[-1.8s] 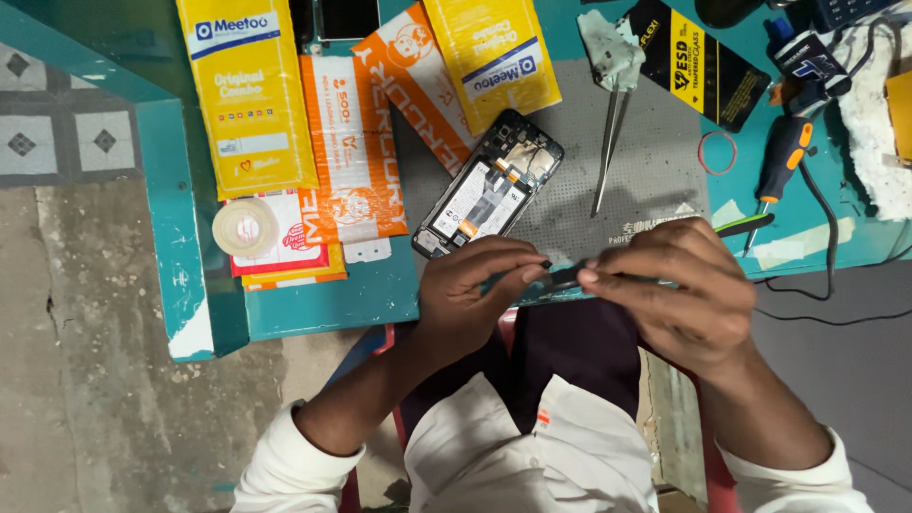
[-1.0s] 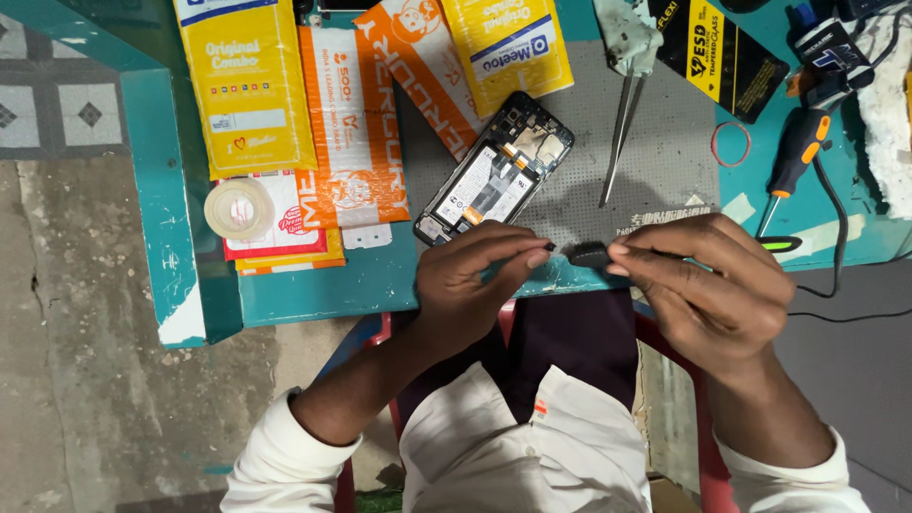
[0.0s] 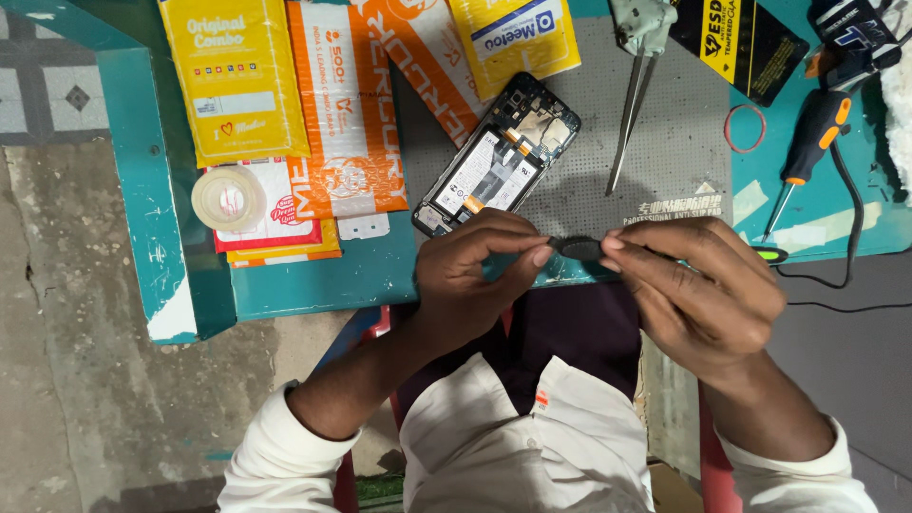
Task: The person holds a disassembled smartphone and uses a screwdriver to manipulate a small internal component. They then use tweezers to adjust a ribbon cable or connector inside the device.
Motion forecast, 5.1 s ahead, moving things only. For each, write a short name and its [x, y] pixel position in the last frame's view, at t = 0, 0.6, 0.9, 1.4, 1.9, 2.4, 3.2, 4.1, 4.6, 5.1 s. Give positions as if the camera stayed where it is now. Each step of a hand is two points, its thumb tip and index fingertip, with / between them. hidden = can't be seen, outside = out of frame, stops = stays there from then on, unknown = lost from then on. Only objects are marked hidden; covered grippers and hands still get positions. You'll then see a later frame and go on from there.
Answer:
black and green cleaning brush: [583, 249] [566, 240] [567, 243] [582, 226] [578, 218] [582, 218] [583, 219] [565, 250] [569, 242] [564, 242]
tiny black phone component: [551, 242] [543, 243] [539, 238] [545, 237] [542, 234] [543, 238] [542, 236] [536, 238] stops
right hand: [610, 254]/[614, 240] [605, 250]/[595, 239] [604, 258]/[596, 248] [611, 244]/[609, 233] [609, 245]/[604, 231] [618, 249]/[606, 232] [615, 246]/[606, 232] [607, 261]/[605, 248] [623, 252]/[609, 236] [619, 255]/[605, 239]

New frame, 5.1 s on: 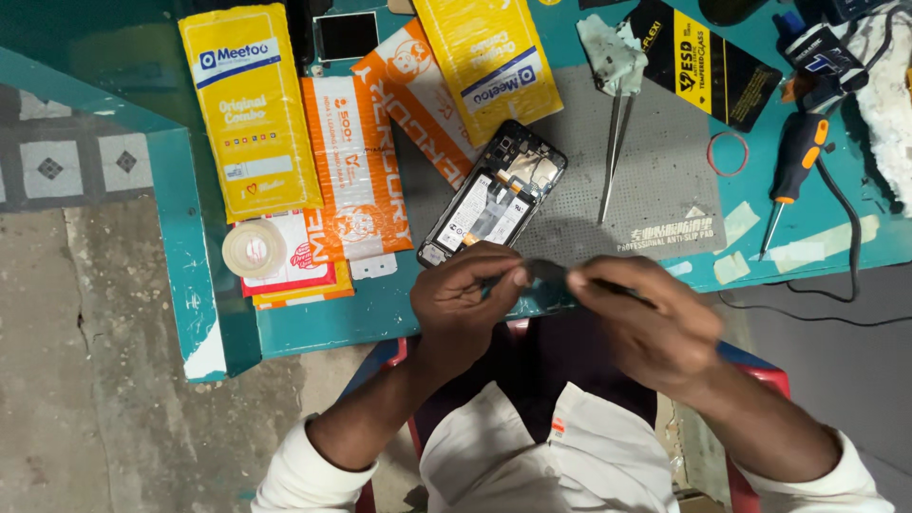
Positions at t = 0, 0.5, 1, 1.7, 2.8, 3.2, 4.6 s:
black and green cleaning brush: [551, 271] [547, 268] [551, 252] [620, 284] [635, 302] [638, 301] [573, 287]
tiny black phone component: [526, 265] [525, 264] [529, 258] [562, 283] [560, 291] [562, 293] [548, 281]
left hand: [522, 278]/[523, 269] [521, 279]/[522, 268] [520, 271]/[521, 260] [551, 295]/[551, 278] [554, 305]/[551, 283] [555, 306]/[549, 287] [541, 293]/[536, 283]
right hand: [604, 280]/[586, 266] [597, 285]/[581, 271] [596, 277]/[584, 265] [575, 289]/[573, 271] [574, 291]/[576, 279] [576, 292]/[579, 284] [583, 301]/[585, 265]

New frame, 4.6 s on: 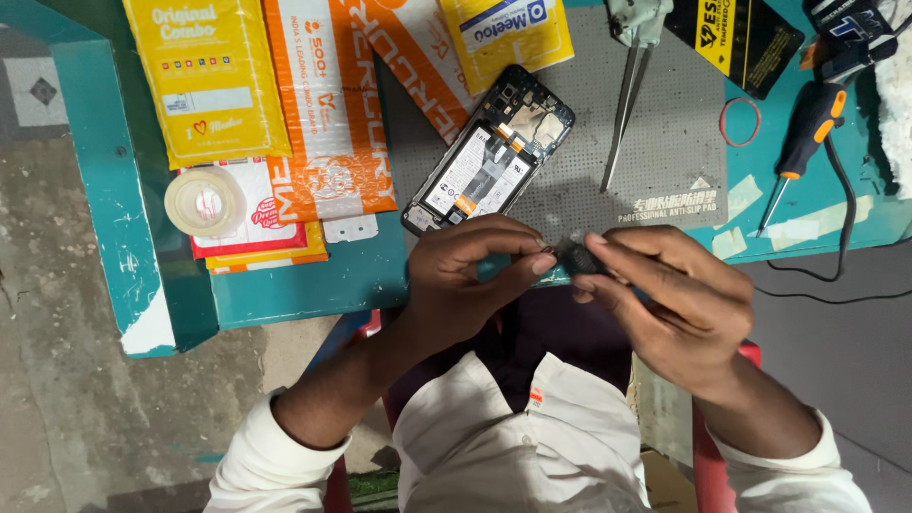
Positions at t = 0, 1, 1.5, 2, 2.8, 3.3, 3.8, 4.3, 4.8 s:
black and green cleaning brush: [580, 259] [570, 245] [567, 245] [597, 249] [571, 234] stops
tiny black phone component: [551, 251] [551, 234] [553, 236] [562, 234] [553, 218] [549, 212] stops
left hand: [543, 265]/[538, 253] [550, 252]/[544, 238] [547, 252]/[547, 243] [548, 250]/[549, 238] [541, 234]/[547, 220] [538, 228]/[546, 218] [539, 225]/[547, 213] [530, 225]/[537, 210] [529, 224]/[536, 206]
right hand: [589, 274]/[598, 235] [583, 263]/[587, 234] [578, 272]/[581, 238] [594, 269]/[614, 241] [578, 258]/[586, 230] [575, 253]/[581, 230] [577, 250]/[584, 227] stops

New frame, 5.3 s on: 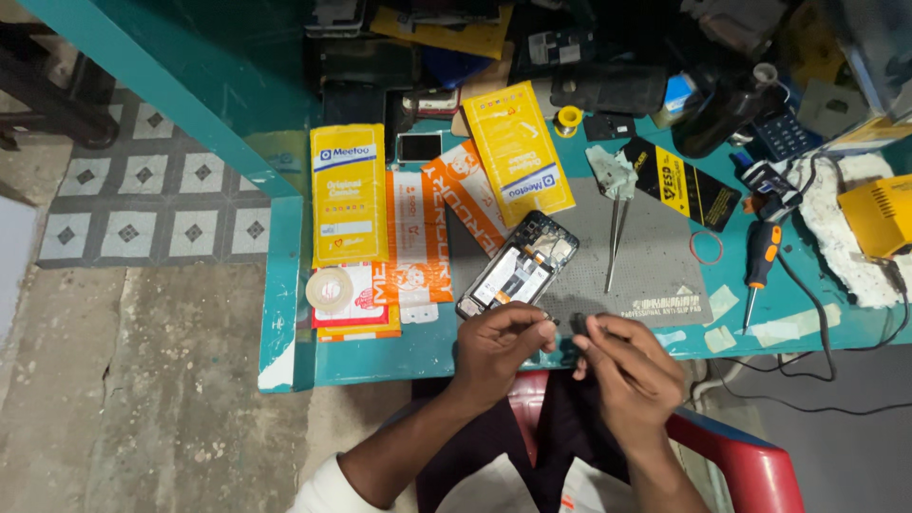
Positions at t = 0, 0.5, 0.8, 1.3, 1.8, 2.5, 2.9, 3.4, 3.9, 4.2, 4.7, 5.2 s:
black and green cleaning brush: [579, 325] [574, 328] [568, 332] [576, 325] [568, 320] [564, 326] [563, 324] [568, 324] [582, 333] [616, 322] [623, 337] [619, 340]
left hand: [544, 331]/[548, 322] [542, 333]/[545, 322] [541, 330]/[544, 320] [543, 331]/[546, 319] [540, 329]/[543, 317] [537, 328]/[540, 316] [538, 327]/[540, 316] [538, 330]/[541, 319] [535, 328]/[538, 315] [536, 330]/[539, 319] [540, 337]/[545, 325] [516, 329]/[547, 330]
right hand: [585, 337]/[587, 320] [580, 341]/[583, 323] [579, 343]/[579, 325] [582, 335]/[584, 322] [581, 330]/[581, 316] [576, 335]/[576, 320] [577, 333]/[575, 319] [583, 332]/[579, 318] [590, 347]/[592, 322] [579, 340]/[575, 324] [565, 337]/[566, 326] [566, 337]/[562, 323]

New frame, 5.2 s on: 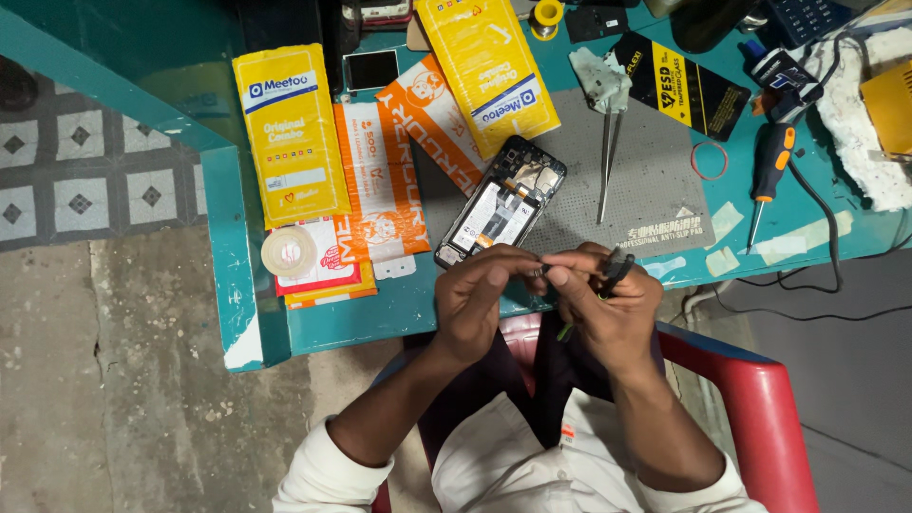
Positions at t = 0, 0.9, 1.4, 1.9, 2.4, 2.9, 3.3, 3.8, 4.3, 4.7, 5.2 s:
black and green cleaning brush: [616, 271] [604, 279] [614, 269] [582, 286] [561, 302] [559, 301] [579, 277] [565, 281] [558, 282] [559, 278] [555, 271]
tiny black phone component: [543, 269] [543, 289] [541, 291] [541, 295] [541, 301] [542, 304] [545, 302] [548, 284] [543, 275] [542, 274] [539, 263]
left hand: [498, 271]/[534, 267] [536, 299]/[533, 287] [532, 295]/[538, 282] [529, 296]/[535, 283] [533, 296]/[540, 287] [535, 296]/[540, 294] [535, 296]/[542, 290] [531, 288]/[537, 278] [527, 280]/[535, 270] [528, 278]/[534, 270] [526, 273]/[534, 258]
right hand: [557, 271]/[552, 256] [551, 287]/[549, 275] [550, 286]/[554, 256] [593, 307]/[615, 271] [574, 305]/[580, 288] [577, 297]/[572, 284] [597, 271]/[598, 254] [573, 295]/[587, 276] [567, 299]/[583, 278] [568, 293]/[583, 275] [567, 287]/[578, 268]

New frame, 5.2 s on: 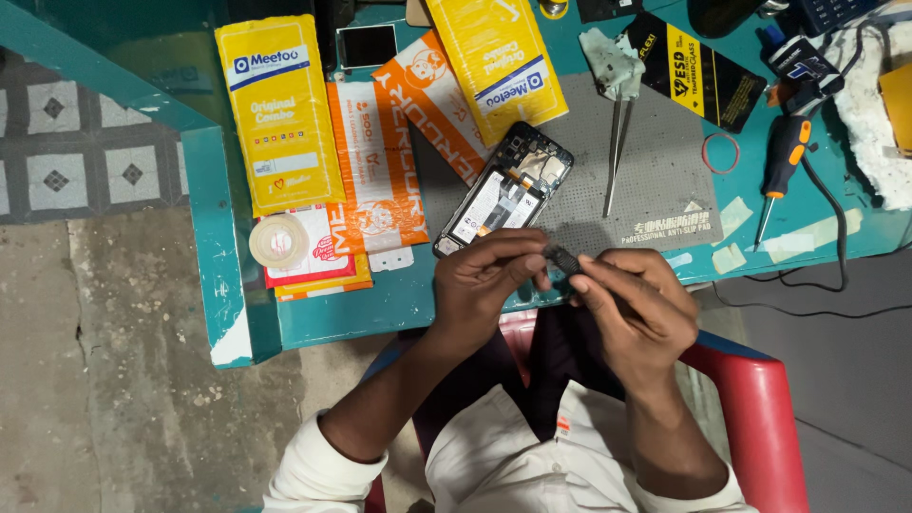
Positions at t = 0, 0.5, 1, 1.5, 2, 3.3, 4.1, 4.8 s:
left hand: [533, 262]/[542, 247] [537, 262]/[541, 231] [536, 260]/[525, 211] [538, 259]/[525, 224] [536, 255]/[519, 234] [536, 256]/[520, 239] [532, 251]/[515, 238] [526, 249]/[510, 240]

